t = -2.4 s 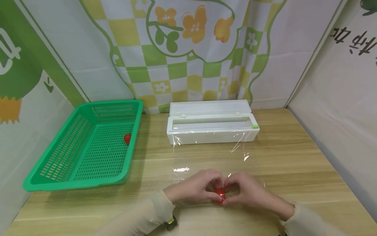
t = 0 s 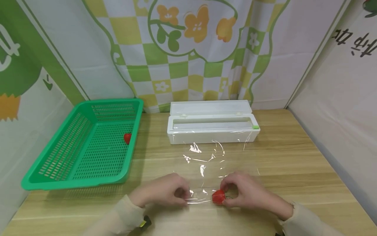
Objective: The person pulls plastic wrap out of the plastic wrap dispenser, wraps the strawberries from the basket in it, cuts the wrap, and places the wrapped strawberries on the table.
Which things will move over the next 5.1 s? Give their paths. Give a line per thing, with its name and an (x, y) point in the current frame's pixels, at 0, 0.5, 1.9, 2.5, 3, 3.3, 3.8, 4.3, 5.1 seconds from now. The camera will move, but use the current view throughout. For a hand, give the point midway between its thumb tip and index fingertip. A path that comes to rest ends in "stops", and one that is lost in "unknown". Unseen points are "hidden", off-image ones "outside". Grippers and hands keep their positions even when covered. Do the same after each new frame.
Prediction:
red strawberry: (219, 197) (218, 197) (221, 194) (218, 193) (218, 190) (218, 189) (219, 187) (218, 184) (217, 180)
sheet of clear plastic wrap: (213, 168) (213, 169) (212, 167) (212, 166) (214, 164) (214, 164) (214, 163) (214, 161) (214, 158)
left hand: (182, 203) (172, 200) (214, 196) (215, 193) (214, 190) (214, 187) (212, 182) stops
right hand: (217, 195) (216, 195) (217, 192) (216, 190) (219, 185) (215, 189) (213, 187) (214, 183) (215, 174)

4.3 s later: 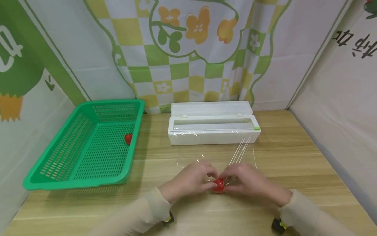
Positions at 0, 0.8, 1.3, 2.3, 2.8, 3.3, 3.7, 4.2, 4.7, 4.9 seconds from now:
red strawberry: (219, 186) (218, 181) (217, 177) (217, 172) (216, 169) (216, 166) (215, 164) (214, 161) (213, 158) (213, 158)
sheet of clear plastic wrap: (215, 162) (215, 159) (216, 157) (216, 155) (215, 154) (215, 152) (215, 151) stops
left hand: (212, 182) (213, 181) (213, 175) (212, 172) (211, 167) (210, 165) (210, 164) (209, 159) (206, 157) (206, 156)
right hand: (215, 184) (216, 175) (215, 176) (214, 169) (213, 167) (211, 165) (212, 162) (211, 161) (208, 159) (208, 158)

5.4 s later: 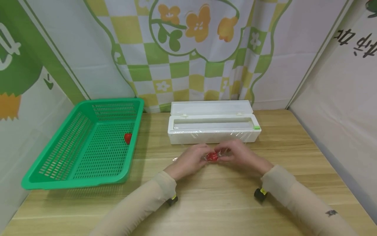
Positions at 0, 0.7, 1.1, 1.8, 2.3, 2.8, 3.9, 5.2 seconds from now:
left hand: (207, 157) (205, 156) (206, 157) (206, 157) (212, 152) (232, 132) (251, 129) (230, 128)
right hand: (209, 156) (220, 155) (236, 142) (246, 134) stops

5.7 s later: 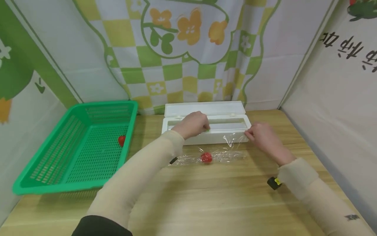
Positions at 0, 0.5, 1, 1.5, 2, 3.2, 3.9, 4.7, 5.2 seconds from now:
red strawberry: (206, 158) (206, 158) (206, 158) (206, 158) (206, 158) (206, 157) (205, 158) (205, 163) (205, 168)
sheet of clear plastic wrap: (209, 153) (209, 153) (209, 153) (209, 153) (209, 153) (215, 153) (214, 154) (213, 162) (211, 165)
green slide cutter of the dispenser: (206, 129) (182, 130) (169, 131) (167, 132) hidden (166, 131) stops
left hand: (202, 129) (179, 130) (163, 131) (161, 130) (166, 129) (202, 159) (201, 160) (202, 165) (203, 170)
right hand: (240, 134) (240, 135) (240, 135) (240, 135) (240, 134) (240, 133) (240, 131) (218, 149) (208, 169)

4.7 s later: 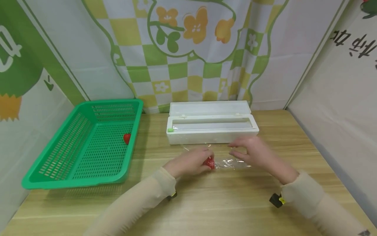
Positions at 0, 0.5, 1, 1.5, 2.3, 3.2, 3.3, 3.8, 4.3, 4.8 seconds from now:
red strawberry: (209, 163) (210, 168) (210, 172) (210, 175) (209, 176) (208, 175) (208, 175) (208, 172) (208, 171) (206, 169)
sheet of clear plastic wrap: (217, 161) (215, 165) (214, 169) (213, 172) (213, 172) (211, 173) (211, 173) (211, 172) (211, 171) (209, 168)
left hand: (206, 165) (207, 170) (208, 171) (206, 172) (205, 176) (202, 173) (202, 174) (202, 173) (202, 170) (201, 168)
right hand: (223, 149) (212, 168) (209, 172) (208, 174) (207, 173) (205, 174) (205, 174) (206, 170) (205, 170) (204, 165)

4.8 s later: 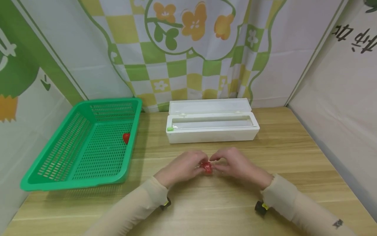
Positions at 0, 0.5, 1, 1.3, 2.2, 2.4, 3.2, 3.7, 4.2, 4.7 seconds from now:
red strawberry: (207, 168) (207, 167) (209, 165) (208, 163) (204, 156) (202, 154) (204, 155) (203, 156) (202, 155) (203, 150)
sheet of clear plastic wrap: (210, 167) (209, 167) (211, 165) (211, 163) (212, 156) (209, 154) (209, 155) (207, 155) (207, 155) (208, 150)
left hand: (202, 167) (201, 164) (204, 164) (208, 167) (200, 157) (201, 153) (207, 153) (206, 157) (206, 157) (204, 152)
right hand: (205, 164) (203, 166) (204, 165) (205, 164) (207, 157) (207, 153) (205, 155) (208, 155) (211, 152) (211, 150)

